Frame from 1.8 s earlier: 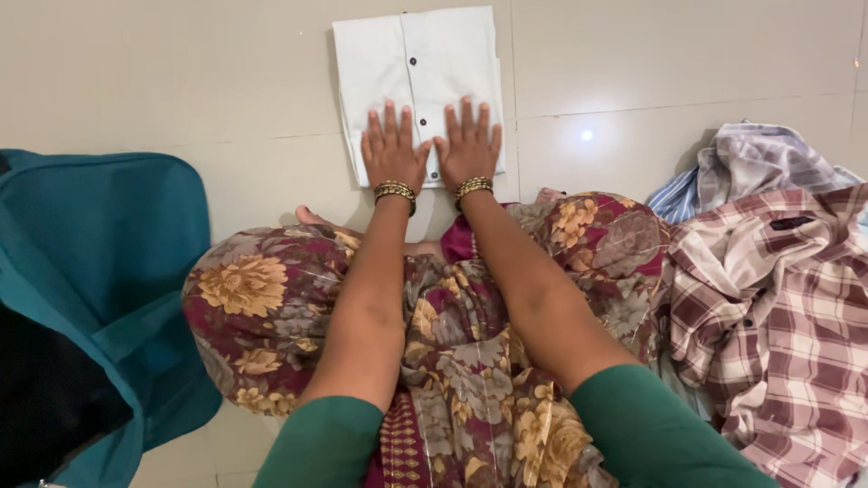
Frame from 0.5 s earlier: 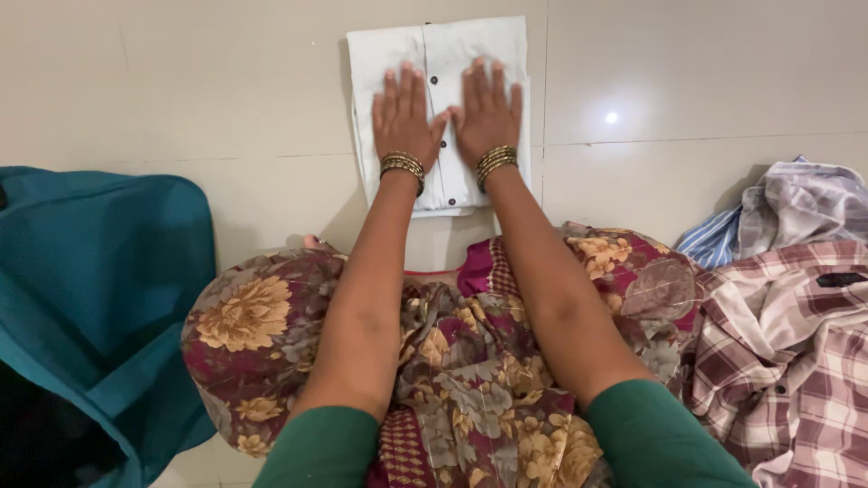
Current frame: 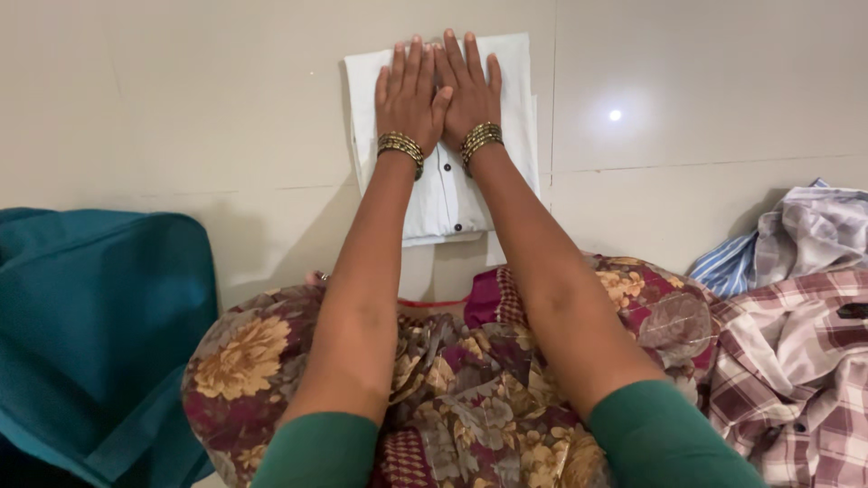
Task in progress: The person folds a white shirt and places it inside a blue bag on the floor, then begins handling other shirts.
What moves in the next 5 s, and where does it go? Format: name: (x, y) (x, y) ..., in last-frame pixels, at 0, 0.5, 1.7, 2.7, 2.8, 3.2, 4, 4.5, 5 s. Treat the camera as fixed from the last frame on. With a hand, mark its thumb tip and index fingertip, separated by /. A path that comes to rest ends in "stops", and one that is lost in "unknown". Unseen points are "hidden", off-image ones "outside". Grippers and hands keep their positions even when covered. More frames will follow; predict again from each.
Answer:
white button-up shirt: (443, 141) (443, 141) (443, 141) (443, 141) (443, 141) (422, 144) (421, 142) (431, 149) (431, 149)
left hand: (448, 87)/(427, 45) (384, 83)/(353, 39) (441, 184)/(419, 148) (455, 217)/(442, 185) (450, 223)/(447, 202) (441, 209)/(444, 204) (432, 210)/(437, 208) (414, 183)/(419, 161) (432, 170)/(399, 132)
right hand: (432, 89)/(439, 46) (477, 58)/(502, 17) (445, 181)/(453, 148) (516, 192)/(528, 184) (515, 193)/(527, 186) (512, 185)/(525, 180) (518, 179)/(524, 180) (440, 185)/(435, 164) (486, 172)/(510, 138)

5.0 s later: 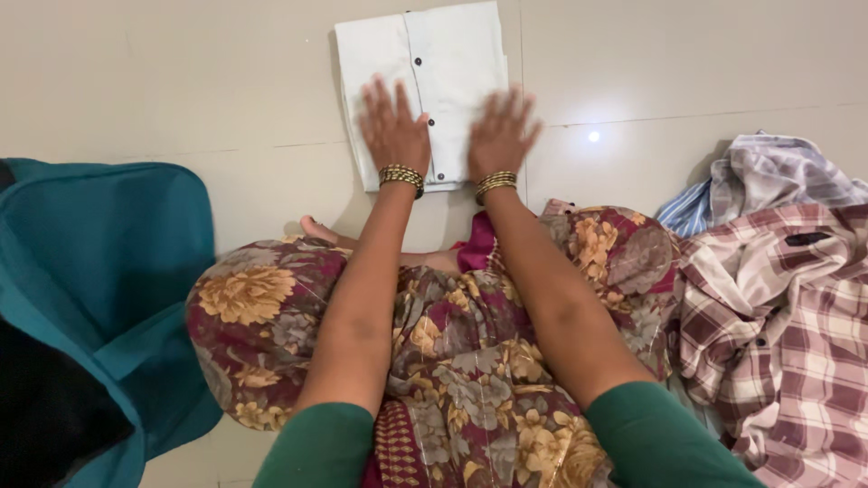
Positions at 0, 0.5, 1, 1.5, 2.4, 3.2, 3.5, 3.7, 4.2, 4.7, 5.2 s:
left hand: (426, 117)/(396, 80) (434, 125)/(422, 89) (433, 119)/(422, 78) (425, 146)/(422, 110) (419, 107)/(414, 63) (410, 18)/outside (419, 68)/(409, 21) (422, 159)/(418, 118) (419, 76)/(411, 28) (413, 56)/(396, 14) (421, 137)/(412, 96)
right hand: (476, 123)/(498, 91) (417, 100)/(429, 61) (443, 17)/outside (428, 146)/(432, 109) (429, 131)/(435, 90) (430, 129)/(434, 89) (431, 130)/(434, 89) (432, 132)/(433, 93) (433, 134)/(432, 94) (433, 139)/(432, 102) (429, 145)/(437, 110)

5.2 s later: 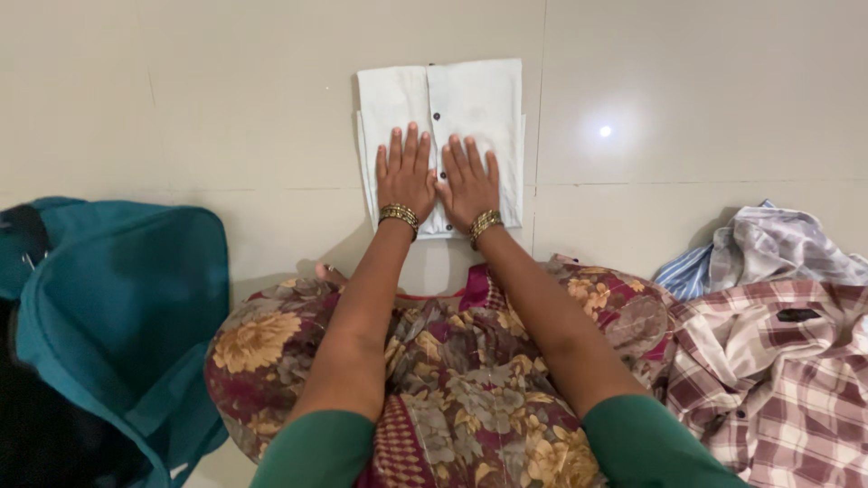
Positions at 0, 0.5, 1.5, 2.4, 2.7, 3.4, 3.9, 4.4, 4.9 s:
left hand: (432, 172)/(424, 133) (433, 169)/(427, 126) (436, 161)/(428, 125) (436, 184)/(428, 143) (383, 170)/(347, 142) (391, 178)/(354, 152) (440, 176)/(419, 140) (438, 150)/(419, 114) (437, 116)/(415, 71)
right hand: (439, 180)/(448, 146) (471, 49)/(481, 13) (449, 96)/(461, 56) (467, 184)/(480, 151) (511, 168)/(536, 140) (504, 168)/(524, 141) (456, 173)/(462, 139) (459, 147)/(468, 114) (449, 99)/(466, 62)

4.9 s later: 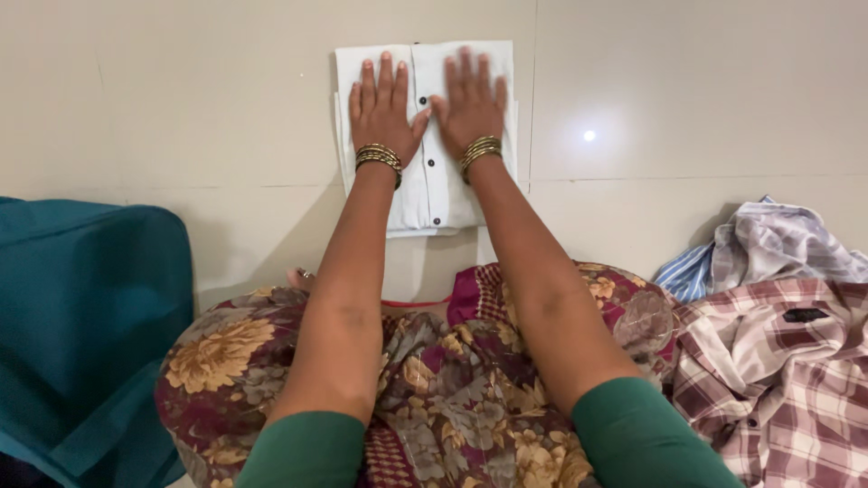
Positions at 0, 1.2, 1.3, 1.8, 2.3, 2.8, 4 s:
white button-up shirt: (427, 137) (420, 162) (418, 164) (419, 178) (438, 205) (418, 165) (418, 165)
left hand: (423, 112)/(399, 63) (377, 202)/(337, 181) (372, 200)/(329, 177) (357, 202)/(357, 184) (361, 240)/(367, 228) (332, 160)/(315, 116) (394, 160)/(390, 149)
right hand: (436, 94)/(453, 54) (472, 191)/(483, 175) (479, 195)/(486, 168) (498, 201)/(492, 175) (526, 224)/(512, 203) (579, 146)/(564, 116) (442, 151)/(440, 130)

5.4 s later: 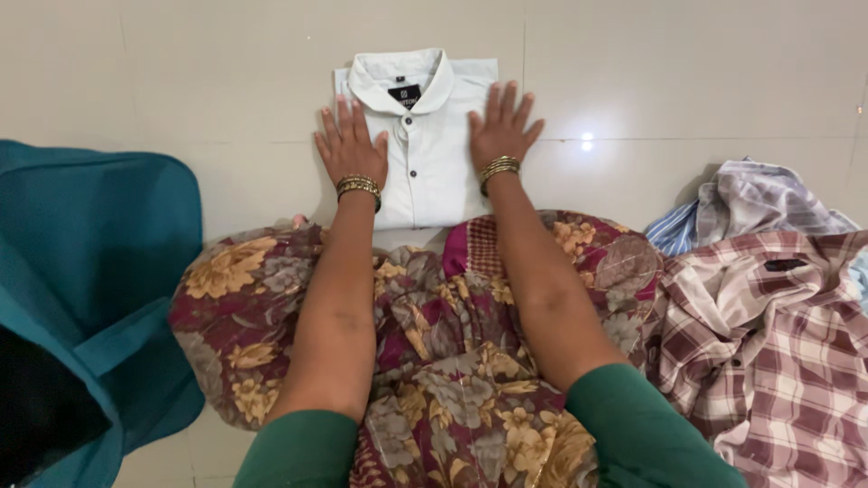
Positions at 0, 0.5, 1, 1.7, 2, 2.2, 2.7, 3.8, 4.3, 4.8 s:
left hand: (382, 134)/(351, 102) (406, 153)/(400, 122) (384, 139)/(343, 112) (430, 159)/(410, 118) (431, 157)/(410, 118) (430, 157)/(409, 117) (427, 153)/(407, 116) (441, 155)/(423, 109) (428, 147)/(415, 109) (438, 166)/(423, 124)
right hand: (472, 112)/(497, 84) (422, 151)/(432, 114) (472, 135)/(497, 107) (437, 127)/(454, 92) (443, 112)/(462, 76) (452, 102)/(469, 72) (480, 104)/(500, 78) (460, 86)/(478, 55) (428, 156)/(444, 124) (444, 149)/(459, 112)

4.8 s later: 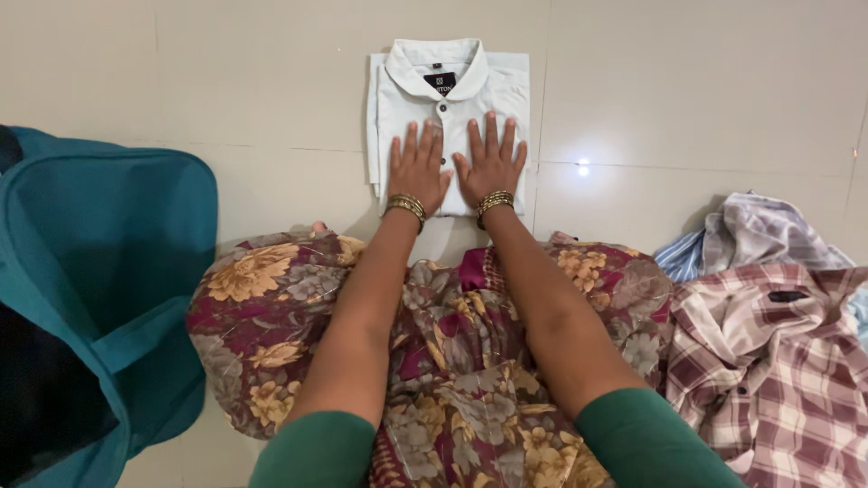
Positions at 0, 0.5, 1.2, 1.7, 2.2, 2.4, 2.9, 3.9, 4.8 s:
white button-up shirt: (448, 131) (448, 131) (448, 131) (448, 131) (448, 131) (448, 131) (448, 131) (466, 139) outside
left hand: (450, 172)/(438, 131) (432, 123)/(414, 87) (401, 119)/(371, 87) (438, 123)/(412, 82) (404, 138)/(382, 110) (413, 133)/(414, 109) (417, 132)/(414, 91) (428, 135)/(386, 125) (40, 454)/(30, 412)
right hand: (456, 156)/(474, 121) (455, 154)/(473, 118) (483, 124)/(503, 95) (464, 115)/(486, 83) (482, 128)/(506, 104) (481, 124)/(489, 97) (471, 100)/(495, 69) (511, 130)/(547, 114) (256, 374)/(229, 372)

